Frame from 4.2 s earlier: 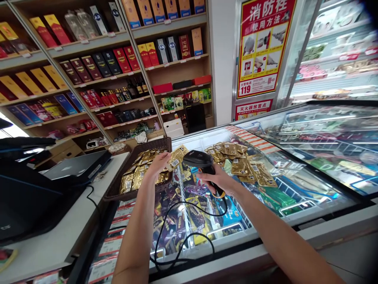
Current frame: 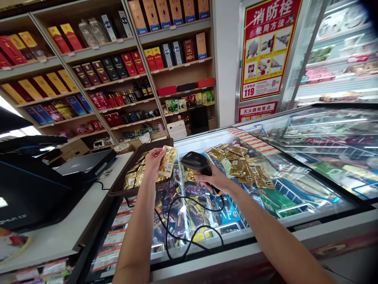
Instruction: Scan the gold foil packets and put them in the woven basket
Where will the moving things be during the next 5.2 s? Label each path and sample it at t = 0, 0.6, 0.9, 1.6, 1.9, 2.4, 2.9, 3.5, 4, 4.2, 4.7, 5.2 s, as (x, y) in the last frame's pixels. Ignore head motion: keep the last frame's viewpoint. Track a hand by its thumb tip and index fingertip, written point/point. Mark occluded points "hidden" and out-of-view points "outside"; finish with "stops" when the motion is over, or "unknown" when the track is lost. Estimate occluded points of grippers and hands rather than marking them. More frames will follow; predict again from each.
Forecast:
black handheld barcode scanner: (196, 163) (190, 178) (191, 177) (200, 159) (213, 150) (216, 148) (214, 149) (211, 151) (199, 160) (200, 160) (199, 162) (196, 164)
gold foil packet: (168, 161) (167, 164) (166, 164) (155, 162) hidden hidden hidden hidden hidden hidden hidden hidden
gold foil packet: hidden hidden hidden hidden hidden (198, 162) (184, 152) (181, 153) (174, 153) stops
left hand: (168, 149)/(164, 151) (169, 152)/(165, 154) (169, 152)/(164, 154) (146, 151)/(142, 153) (176, 151)/(174, 150) (202, 165)/(196, 163) (193, 159)/(184, 158) (175, 153)/(178, 155) (166, 159)/(175, 156) (172, 159)/(172, 155) (163, 156)/(168, 152) (163, 158)/(168, 155)
right hand: (193, 178)/(199, 177) (192, 196)/(193, 190) (192, 195)/(194, 189) (196, 172)/(203, 175) (206, 157)/(212, 164) (208, 154)/(214, 163) (207, 156)/(212, 163) (204, 159)/(210, 166) (195, 171)/(202, 177) (195, 172)/(202, 177) (196, 175)/(203, 176) (194, 178)/(201, 179)

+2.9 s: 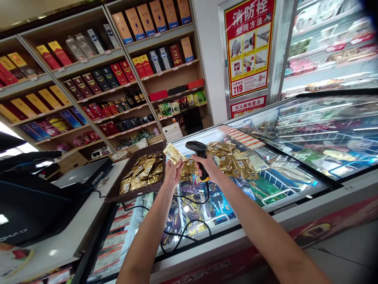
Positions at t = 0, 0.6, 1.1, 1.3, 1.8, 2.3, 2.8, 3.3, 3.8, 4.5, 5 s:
black handheld barcode scanner: (197, 149) (195, 151) (184, 161) (184, 160) (184, 162) (181, 165) (187, 157) (198, 148) (198, 148) (188, 156) (181, 164)
gold foil packet: (173, 154) (170, 155) (164, 157) (164, 155) (162, 155) (162, 155) hidden hidden hidden hidden hidden
gold foil packet: hidden hidden hidden hidden hidden hidden hidden (188, 167) (182, 161) (158, 161) (162, 161)
left hand: (182, 160)/(175, 160) (164, 157)/(167, 158) (157, 163)/(165, 159) (162, 162)/(162, 159) (154, 160)/(158, 156) (153, 162)/(158, 158) (150, 149)/(148, 151) (194, 171)/(186, 170) (176, 160)/(172, 161) (157, 154)/(156, 154) (161, 155)/(161, 155)
right hand: (190, 156)/(197, 162) (188, 159)/(195, 165) (179, 171)/(188, 176) (179, 172)/(188, 176) (180, 175)/(189, 175) (179, 178)/(187, 178) (184, 168)/(190, 171) (192, 156)/(199, 162) (192, 155)/(198, 163) (184, 167)/(191, 170) (178, 178)/(186, 179)

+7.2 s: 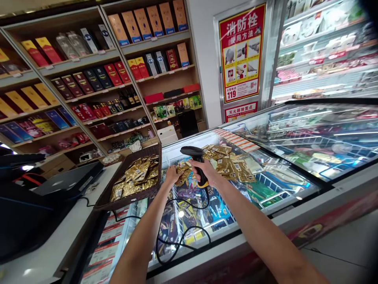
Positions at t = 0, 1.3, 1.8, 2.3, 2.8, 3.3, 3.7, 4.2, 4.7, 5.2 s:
black handheld barcode scanner: (193, 153) (184, 159) (185, 154) (165, 152) (166, 153) (169, 150) (169, 152) (192, 152) (196, 148) (188, 142)
gold foil packet: (181, 170) (161, 160) (159, 159) (145, 161) (148, 161) (152, 162) (150, 162) (149, 164) hidden hidden
gold foil packet: hidden hidden hidden hidden hidden hidden hidden (176, 178) (183, 176) (165, 159)
left hand: (183, 172)/(178, 169) (162, 162)/(159, 159) (160, 162)/(157, 159) (146, 161)/(143, 159) (148, 163)/(145, 162) (152, 163)/(148, 162) (150, 164)/(146, 163) (155, 165)/(153, 162) (189, 180)/(182, 180) (169, 165)/(166, 164)
right hand: (189, 161)/(194, 168) (180, 171)/(184, 172) (177, 168)/(183, 171) (161, 164)/(168, 164) (163, 164)/(172, 164) (166, 163)/(177, 164) (165, 163)/(175, 165) (194, 164)/(202, 161) (197, 160)/(204, 158) (188, 155)/(196, 155)

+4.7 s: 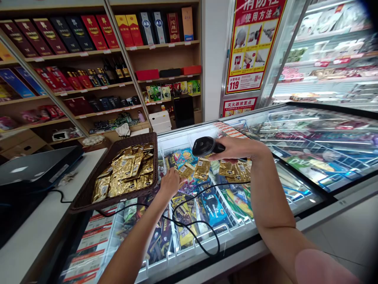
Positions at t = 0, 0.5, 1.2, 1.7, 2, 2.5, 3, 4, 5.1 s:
black handheld barcode scanner: (206, 147) (200, 139) (188, 148) (187, 148) (206, 138) (231, 131) (222, 132) (193, 141) (237, 121)
gold foil packet: (184, 174) (166, 156) (155, 154) (156, 153) (144, 156) (145, 168) (145, 168) hidden hidden
gold foil packet: (202, 170) (202, 170) (202, 170) (202, 170) (202, 170) (202, 170) (193, 159) (163, 148) hidden
left hand: (188, 178)/(179, 177) (169, 162)/(165, 160) (156, 160)/(154, 157) (156, 160)/(154, 157) (145, 161)/(141, 157) (180, 159)/(174, 159) (190, 166)/(186, 159) (167, 153)/(162, 152) (165, 145)/(159, 141)
right hand: (209, 162)/(215, 159) (201, 156)/(207, 155) (187, 169)/(194, 163) (187, 168)/(191, 162) (206, 157)/(212, 153) (227, 145)/(237, 145) (221, 149)/(226, 145) (192, 162)/(199, 156) (230, 134)/(242, 139)

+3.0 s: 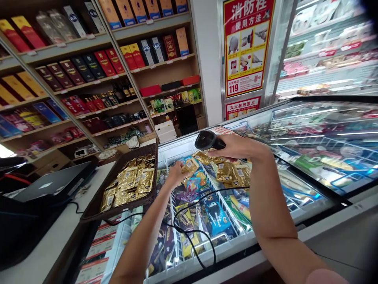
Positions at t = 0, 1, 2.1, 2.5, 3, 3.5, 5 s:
black handheld barcode scanner: (208, 141) (178, 153) (221, 130) (218, 129) (197, 136) (178, 146) (227, 114)
gold foil packet: (189, 167) (158, 160) hidden hidden hidden hidden hidden
gold foil packet: hidden hidden (205, 156) (203, 153) (178, 154) (137, 156) hidden
left hand: (188, 174)/(184, 168) (163, 164)/(159, 163) (163, 156)/(158, 152) (205, 153)/(195, 148) (177, 153)/(171, 153) (142, 151)/(142, 150) (220, 148)/(220, 145)
right hand: (207, 158)/(213, 153) (176, 173)/(186, 166) (216, 142)/(229, 146) (214, 146)/(222, 143) (197, 155)/(204, 151) (177, 163)/(194, 165) (220, 125)/(224, 126)

